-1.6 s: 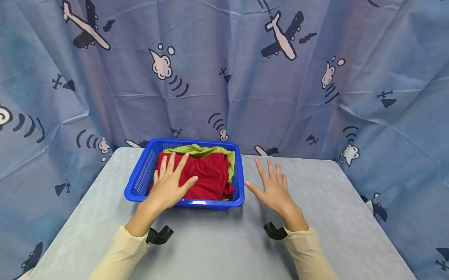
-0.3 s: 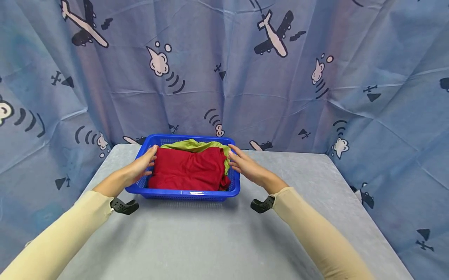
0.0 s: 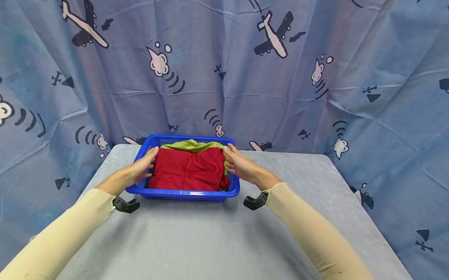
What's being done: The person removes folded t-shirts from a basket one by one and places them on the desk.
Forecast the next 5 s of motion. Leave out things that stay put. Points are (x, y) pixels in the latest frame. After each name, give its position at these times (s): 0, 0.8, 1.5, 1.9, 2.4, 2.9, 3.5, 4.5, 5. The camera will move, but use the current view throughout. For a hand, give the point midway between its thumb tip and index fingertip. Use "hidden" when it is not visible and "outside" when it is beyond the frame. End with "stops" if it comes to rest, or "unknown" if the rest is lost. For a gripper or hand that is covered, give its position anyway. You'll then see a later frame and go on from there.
red t-shirt: (188, 170) (188, 170) (187, 171) (186, 171) (186, 171) (189, 167) (195, 159) (244, 146) (269, 143)
left hand: (165, 148) (166, 149) (179, 165) (178, 168) (175, 166) (173, 159) (178, 148) (222, 126) (248, 125)
right hand: (233, 146) (223, 156) (215, 163) (212, 166) (214, 165) (218, 157) (229, 144) (278, 126) (303, 123)

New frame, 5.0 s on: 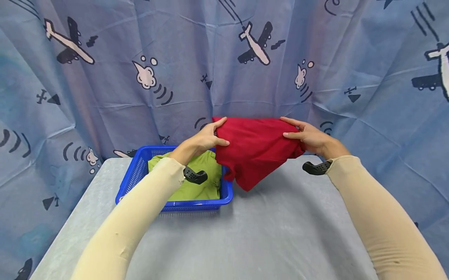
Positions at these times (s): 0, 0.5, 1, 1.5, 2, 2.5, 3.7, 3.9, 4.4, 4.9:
red t-shirt: (255, 147) (267, 153) (266, 162) (265, 171) (265, 175) (258, 179) stops
left hand: (236, 130) (249, 137) (248, 151) (249, 158) (250, 160) (252, 154) (221, 165) (209, 166) (180, 168) (164, 165)
right hand: (288, 125) (296, 131) (291, 144) (291, 156) (290, 160) (291, 158) (263, 162) (254, 164) (229, 162) (216, 161)

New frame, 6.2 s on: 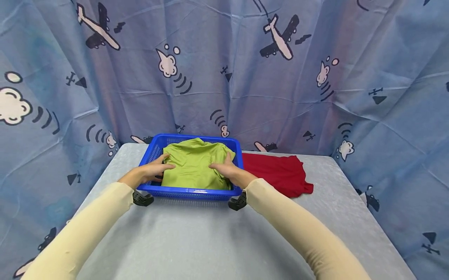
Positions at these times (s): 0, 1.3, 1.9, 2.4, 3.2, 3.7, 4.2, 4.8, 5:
lime green t-shirt: (196, 165) (195, 164) (195, 164) (194, 163) (197, 158) (200, 153) (213, 152) (231, 147) (239, 147)
left hand: (180, 160) (187, 162) (187, 167) (186, 162) (185, 152) (187, 144) (198, 143) (216, 137) (223, 137)
right hand: (228, 158) (216, 165) (217, 167) (219, 163) (225, 153) (231, 147) (242, 145) (261, 140) (270, 140)

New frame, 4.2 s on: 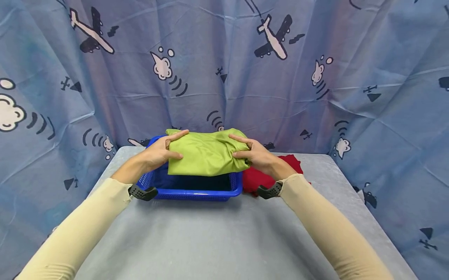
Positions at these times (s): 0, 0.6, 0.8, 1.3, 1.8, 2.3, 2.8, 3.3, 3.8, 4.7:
lime green t-shirt: (208, 153) (227, 148) (235, 148) (252, 153) (267, 160) (282, 166) (295, 171) (316, 179) (337, 188) (342, 204)
left hand: (194, 144) (212, 138) (218, 138) (234, 143) (250, 149) (263, 154) (275, 161) (295, 169) (315, 178) (320, 197)
right hand: (238, 145) (257, 141) (265, 140) (282, 146) (297, 152) (313, 157) (324, 163) (346, 171) (368, 178) (372, 193)

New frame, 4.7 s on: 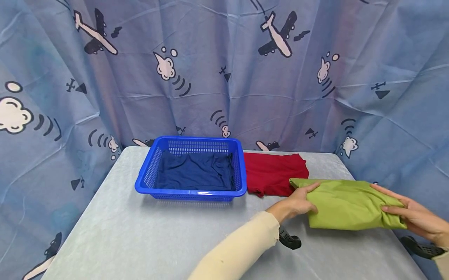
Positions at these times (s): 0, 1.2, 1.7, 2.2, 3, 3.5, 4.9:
lime green t-shirt: (349, 205) (341, 214) stops
left hand: (327, 197) (319, 214) (320, 214) (313, 208) (288, 202) (264, 189) (194, 164)

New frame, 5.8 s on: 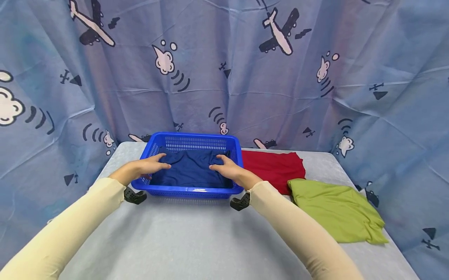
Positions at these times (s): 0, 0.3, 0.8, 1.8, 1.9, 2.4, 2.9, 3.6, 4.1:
left hand: (176, 159) (180, 159) (180, 162) (185, 168) (186, 170) (184, 170) (182, 168) (181, 157) (178, 152)
right hand: (221, 161) (223, 159) (225, 159) (218, 164) (217, 165) (216, 169) (217, 168) (220, 160) (225, 153)

